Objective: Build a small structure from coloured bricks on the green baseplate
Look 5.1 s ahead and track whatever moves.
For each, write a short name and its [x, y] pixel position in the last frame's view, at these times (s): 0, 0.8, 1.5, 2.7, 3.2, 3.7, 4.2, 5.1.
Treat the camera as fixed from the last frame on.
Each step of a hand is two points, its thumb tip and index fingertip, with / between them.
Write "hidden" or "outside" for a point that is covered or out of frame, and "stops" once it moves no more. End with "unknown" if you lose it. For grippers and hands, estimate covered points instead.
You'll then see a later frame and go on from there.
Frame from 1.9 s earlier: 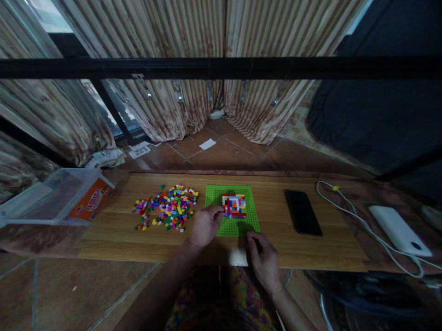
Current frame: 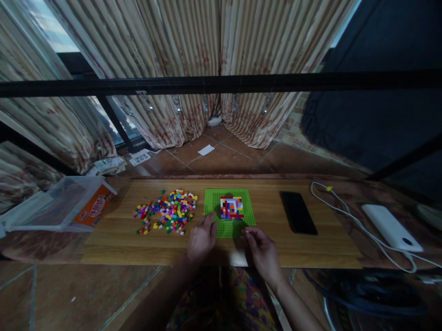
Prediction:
small red brick: [244, 231] [229, 210] [231, 212] [229, 211] [229, 213] [230, 211] [230, 212] hidden
left hand: [215, 224]/[217, 214] [213, 230]/[219, 223] [213, 230]/[219, 224] [213, 231]/[219, 225] [213, 231]/[219, 225] [213, 231]/[219, 225] [213, 231]/[219, 226] [187, 268]/[194, 259]
right hand: [249, 234]/[245, 230] [231, 215]/[227, 214] [236, 217]/[230, 213] [235, 217]/[227, 214] [234, 219]/[229, 214] [234, 221]/[228, 213] [234, 222]/[226, 214] [188, 237]/[184, 235]

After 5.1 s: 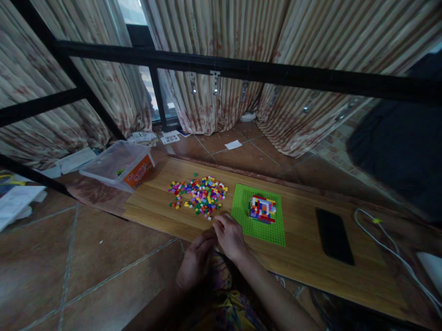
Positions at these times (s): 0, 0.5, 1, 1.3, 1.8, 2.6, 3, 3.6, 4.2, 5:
small white brick: [210, 219] [235, 225] [261, 232] [261, 219] [253, 213] [254, 212] [253, 212] hidden hidden hidden
small orange brick: hidden hidden hidden hidden hidden hidden hidden hidden [219, 199] [262, 223]
left hand: [213, 250]/[221, 244] [214, 248]/[222, 243] [220, 238]/[225, 235] stops
right hand: [216, 222]/[212, 220] [224, 225]/[222, 229] [263, 234]/[259, 232] [262, 223]/[258, 220] [255, 216]/[251, 213] [257, 217]/[252, 213] [257, 219]/[251, 213] [235, 223]/[228, 220] [222, 206]/[216, 209] [265, 225]/[260, 223]

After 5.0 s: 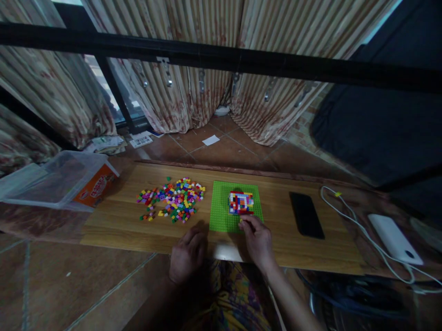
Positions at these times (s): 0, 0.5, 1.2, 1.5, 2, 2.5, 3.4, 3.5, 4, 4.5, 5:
small orange brick: [241, 219] [235, 209] [235, 210] [235, 210] [235, 210] hidden hidden hidden hidden hidden hidden
small pink brick: hidden hidden hidden hidden hidden hidden [181, 222] [183, 221] [238, 216] [238, 209] [238, 210]
left hand: [202, 242]/[206, 238] [203, 241]/[206, 238] [203, 242]/[206, 239] [203, 242]/[207, 239] [203, 242]/[207, 239] [203, 244]/[207, 241] [199, 253]/[204, 254] [198, 253]/[205, 253] [202, 247]/[207, 248] stops
right hand: [244, 221]/[240, 219] [237, 211]/[232, 210] [236, 213]/[232, 211] [237, 213]/[231, 212] [239, 214]/[234, 211] [226, 226]/[220, 225] [184, 222]/[182, 228] [184, 222]/[182, 228] [241, 218]/[238, 217] [239, 212]/[235, 211] [241, 213]/[237, 212]

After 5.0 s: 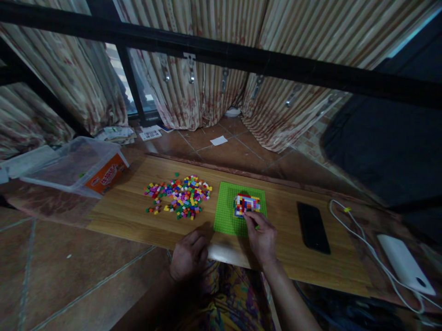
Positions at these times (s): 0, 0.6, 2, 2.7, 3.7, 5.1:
small yellow brick: hidden hidden hidden [197, 218] [216, 240] [246, 211]
left hand: [205, 246]/[209, 247] [204, 246]/[209, 247] [203, 250]/[206, 253] [200, 247]/[206, 245] [203, 237]/[196, 248] [204, 238]/[202, 245]
right hand: [247, 217]/[243, 215] [245, 217]/[239, 217] [209, 227]/[206, 227] [198, 219]/[199, 223] [217, 241]/[214, 244] [249, 214]/[244, 213]

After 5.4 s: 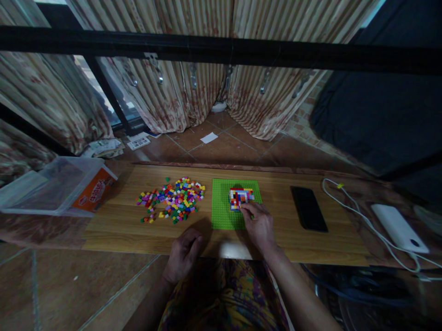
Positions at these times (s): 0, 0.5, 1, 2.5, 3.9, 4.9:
small violet brick: hidden hidden hidden [241, 238] [252, 202] [252, 199]
left hand: [202, 239]/[202, 246] [202, 239]/[202, 247] [202, 239]/[202, 247] [243, 238]/[240, 254] [216, 232]/[216, 233] [217, 232]/[217, 234]
right hand: [242, 208]/[239, 209] [244, 208]/[241, 210] [242, 210]/[238, 211] [245, 245]/[239, 245] [254, 203]/[251, 202] [255, 202]/[252, 200]

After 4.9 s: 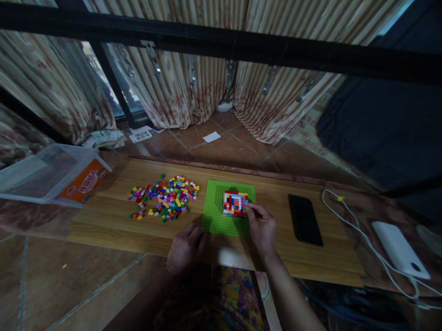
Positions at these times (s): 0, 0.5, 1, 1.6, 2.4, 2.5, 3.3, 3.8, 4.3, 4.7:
small green brick: hidden hidden hidden hidden hidden hidden [186, 213] [223, 220] [244, 208] [242, 209]
right hand: [249, 208]/[246, 206] [246, 212]/[240, 206] [246, 213]/[240, 207] [246, 213]/[239, 206] [217, 237]/[208, 233] [211, 234]/[202, 232] [189, 212]/[187, 214] [225, 224]/[222, 223] [247, 210]/[242, 208] [244, 211]/[241, 207]

